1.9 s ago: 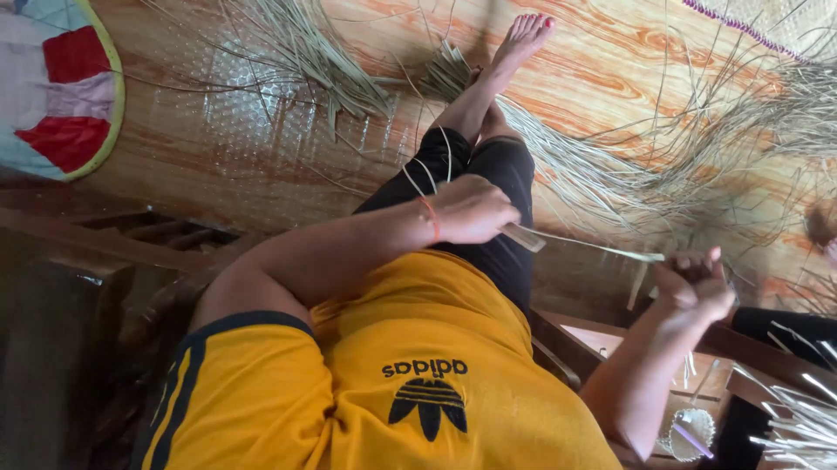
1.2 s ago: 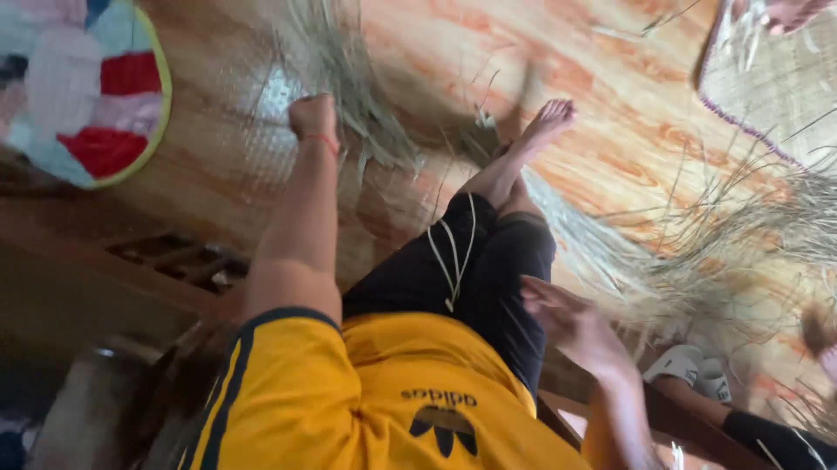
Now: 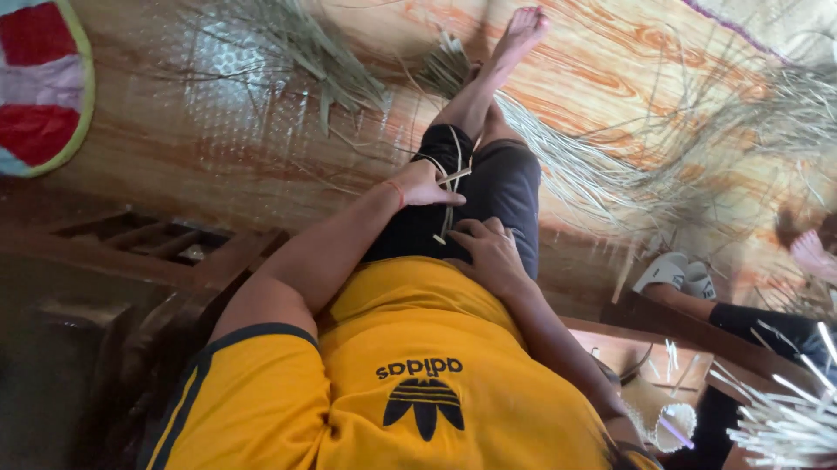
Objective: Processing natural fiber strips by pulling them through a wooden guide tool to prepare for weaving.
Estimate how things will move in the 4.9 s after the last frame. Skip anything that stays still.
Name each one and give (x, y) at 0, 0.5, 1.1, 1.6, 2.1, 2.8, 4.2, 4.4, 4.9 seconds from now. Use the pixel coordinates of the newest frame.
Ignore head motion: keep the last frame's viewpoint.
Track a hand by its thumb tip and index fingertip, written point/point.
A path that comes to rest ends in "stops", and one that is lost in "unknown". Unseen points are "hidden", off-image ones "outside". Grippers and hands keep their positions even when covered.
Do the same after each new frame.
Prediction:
flat wooden stick tool: (449, 179) (447, 104) (451, 148) (475, 149) (483, 154) (507, 264) (478, 175) (486, 185) (449, 141)
small bunch of pale fiber strips: (449, 189) (513, 176) (557, 151) (643, 184) (697, 199) (704, 185) (668, 176) (663, 175) (639, 190)
left hand: (460, 201)/(439, 198) (487, 116)/(481, 119) (499, 139)/(490, 160) (507, 164)/(499, 165) (512, 158)/(495, 167) (529, 259)/(511, 270) (517, 160)/(507, 173) (533, 167)/(522, 184) (487, 112)/(471, 136)
right hand: (447, 266)/(449, 237) (471, 244)/(468, 205) (517, 202)/(495, 197) (485, 221)/(472, 213) (495, 216)/(478, 210) (513, 203)/(498, 203) (540, 175)/(526, 179) (525, 183)/(509, 189) (516, 206)/(498, 218)

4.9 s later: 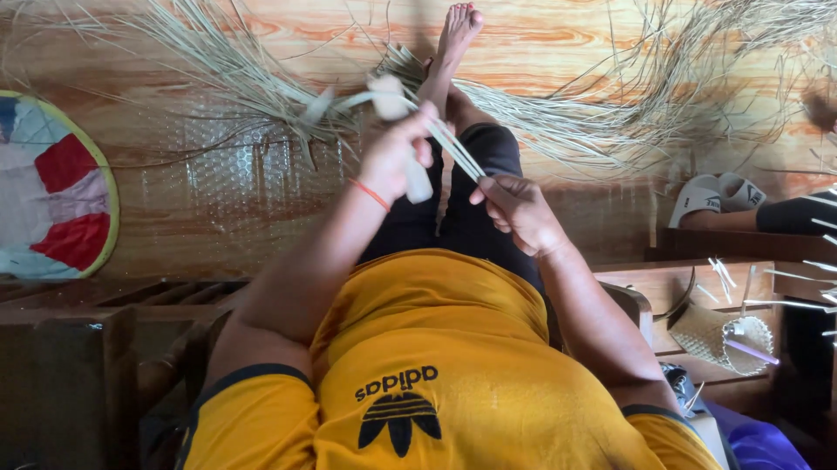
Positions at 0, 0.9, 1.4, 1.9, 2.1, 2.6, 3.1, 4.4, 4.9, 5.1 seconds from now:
flat wooden stick tool: (403, 140) (331, 178) (486, 178) (484, 175) (466, 162) (385, 122) (368, 110) (528, 195) (491, 163) (467, 156)
small bunch of pale fiber strips: (432, 128) (441, 151) (401, 187) (405, 180) (420, 183) (400, 183) (442, 172) (428, 180) (421, 179) (442, 199)
left hand: (428, 101)/(423, 128) (341, 174)/(351, 188) (495, 186)/(468, 214) (483, 186)/(469, 199) (459, 176)/(452, 186) (376, 141)/(370, 149) (370, 123)/(364, 134) (530, 200)/(504, 217) (488, 174)/(476, 192) (464, 168)/(452, 178)
right hand: (488, 181)/(476, 198) (508, 193)/(498, 204) (471, 221)/(481, 239) (471, 229)/(469, 236) (469, 229)/(461, 242) (500, 256)/(494, 269) (607, 246)/(597, 252) (500, 233)/(507, 258) (504, 241)/(498, 259) (517, 252)/(511, 270)

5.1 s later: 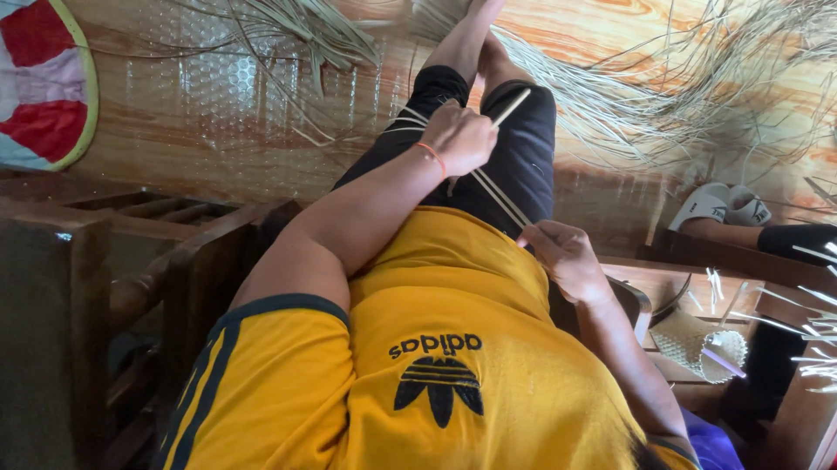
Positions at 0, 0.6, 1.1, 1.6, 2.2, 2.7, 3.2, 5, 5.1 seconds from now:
flat wooden stick tool: (498, 120) (440, 80) (507, 120) (496, 114) (505, 127) (499, 133) (511, 147) hidden hidden
small bunch of pale fiber strips: (464, 159) (454, 153) (439, 129) (433, 129) (423, 127) (414, 129) (423, 133) (415, 104) (413, 109)
left hand: (493, 132)/(475, 141) (436, 94)/(425, 101) (510, 121)/(487, 133) (514, 120)/(494, 146) (516, 135)/(483, 157) (507, 141)/(471, 160) (513, 151)/(486, 160) unknown
right hand: (532, 230)/(522, 247) (566, 245)/(559, 242) (501, 176)/(494, 178) (494, 172)/(492, 167) (483, 175)/(479, 177) (473, 186)/(472, 176) (483, 182)/(479, 179) (505, 184)/(498, 193) (496, 180)/(487, 190)

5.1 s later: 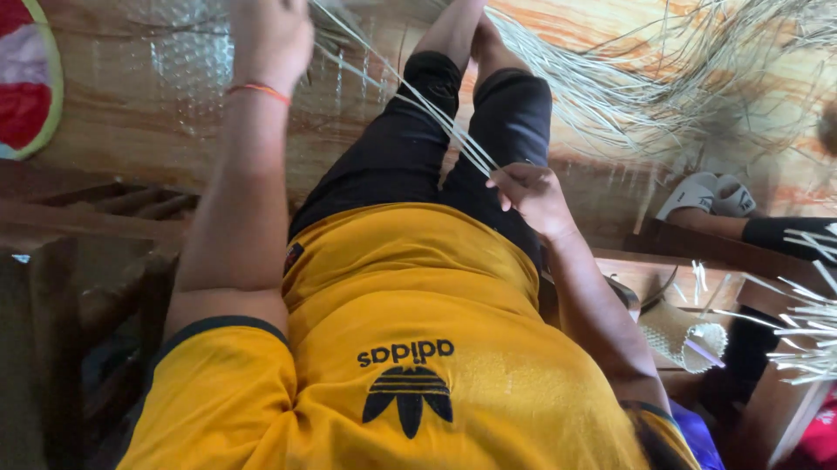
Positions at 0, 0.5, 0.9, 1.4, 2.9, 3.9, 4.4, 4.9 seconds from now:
flat wooden stick tool: hidden (524, 146) (499, 120) (359, 37) (428, 71) (532, 151) (390, 53) (517, 143)
small bunch of pale fiber strips: (416, 99) (418, 139) (435, 134) (398, 124) (430, 141) (431, 139) (419, 136) (418, 129)
left hand: outside/(352, 12) (518, 157)/(496, 170) (485, 128)/(482, 135) (337, 41)/(325, 72) (419, 91)/(411, 96) (527, 161)/(508, 174) (371, 62)/(374, 86) (523, 145)/(507, 167)
right hand: (498, 175)/(489, 185) (496, 188)/(497, 207) (485, 181)/(477, 190) (498, 207)/(491, 216) (502, 203)/(498, 218) (499, 193)/(499, 194) (503, 197)/(494, 208) (502, 183)/(499, 192)

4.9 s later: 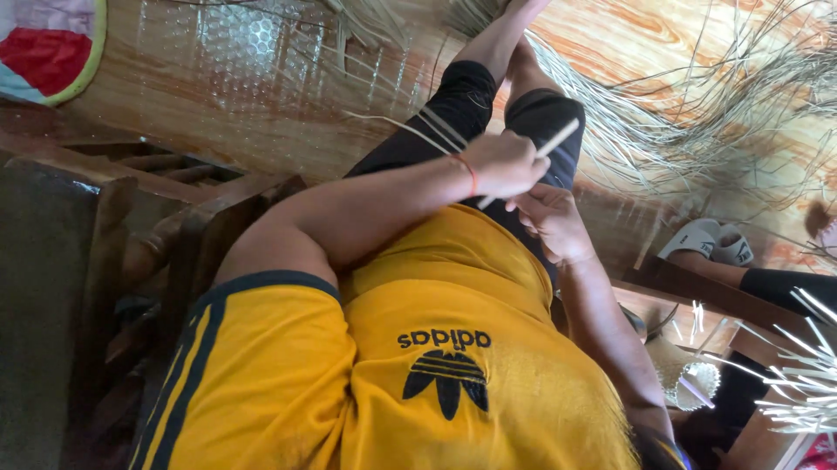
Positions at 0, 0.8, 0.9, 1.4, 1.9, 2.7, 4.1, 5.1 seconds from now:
flat wooden stick tool: (534, 159) (462, 86) (495, 97) (526, 137) (508, 122) (511, 118) (531, 149) (408, 58)
small bunch of pale fiber strips: (438, 136) (478, 162) (501, 172) (463, 140) (456, 143) (456, 152) (461, 155) (458, 149)
left hand: (539, 162)/(521, 182) (447, 106)/(444, 107) (478, 114)/(470, 120) (525, 145)/(505, 156) (504, 131)/(490, 145) (500, 134)/(485, 139) (550, 159)/(526, 171) (409, 71)/(402, 74)
right hand: (516, 197)/(512, 205) (570, 236)/(565, 224) (558, 215)/(570, 173) (496, 175)/(492, 188) (487, 181)/(480, 196) (505, 192)/(495, 207) (509, 187)/(506, 222) (544, 213)/(535, 225)

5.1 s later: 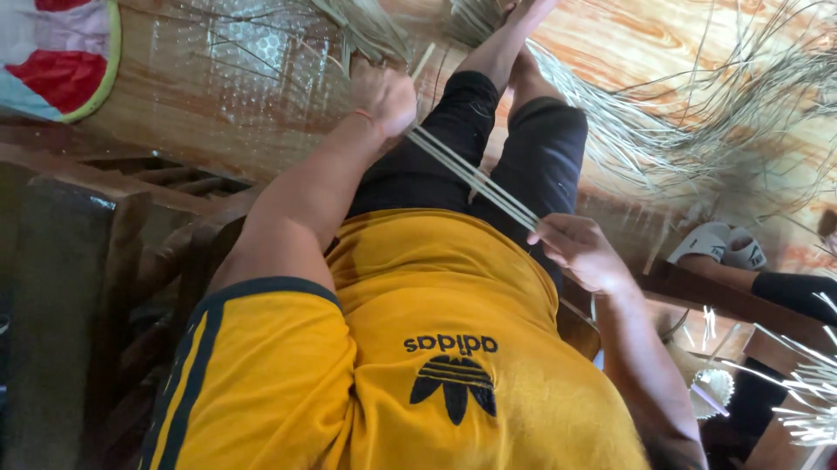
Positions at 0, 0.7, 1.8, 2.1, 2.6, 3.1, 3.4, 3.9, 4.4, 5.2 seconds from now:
flat wooden stick tool: (411, 78) (527, 142) (343, 43) (516, 139) (513, 136) (404, 65) (532, 177) (463, 104) (480, 88) (488, 98)
small bunch of pale fiber strips: (458, 166) (502, 214) (448, 169) (484, 197) (494, 193) (457, 187) (458, 169) (488, 185) (512, 176) (485, 165)
left hand: (411, 91)/(404, 93) (518, 150)/(505, 148) (344, 54)/(335, 61) (515, 135)/(500, 138) (504, 153)/(492, 158) (403, 80)/(395, 84) (535, 176)/(513, 192) (453, 121)/(445, 125) (477, 95)/(462, 106) (467, 115)/(463, 114)
right hand: (541, 229)/(532, 241) (499, 197)/(493, 202) (537, 234)/(528, 243) (509, 213)/(501, 223) (508, 211)/(500, 220) (522, 232)/(514, 242) (508, 212)/(503, 219) (537, 232)/(528, 240) (593, 222)/(619, 185) (502, 186)/(498, 192)

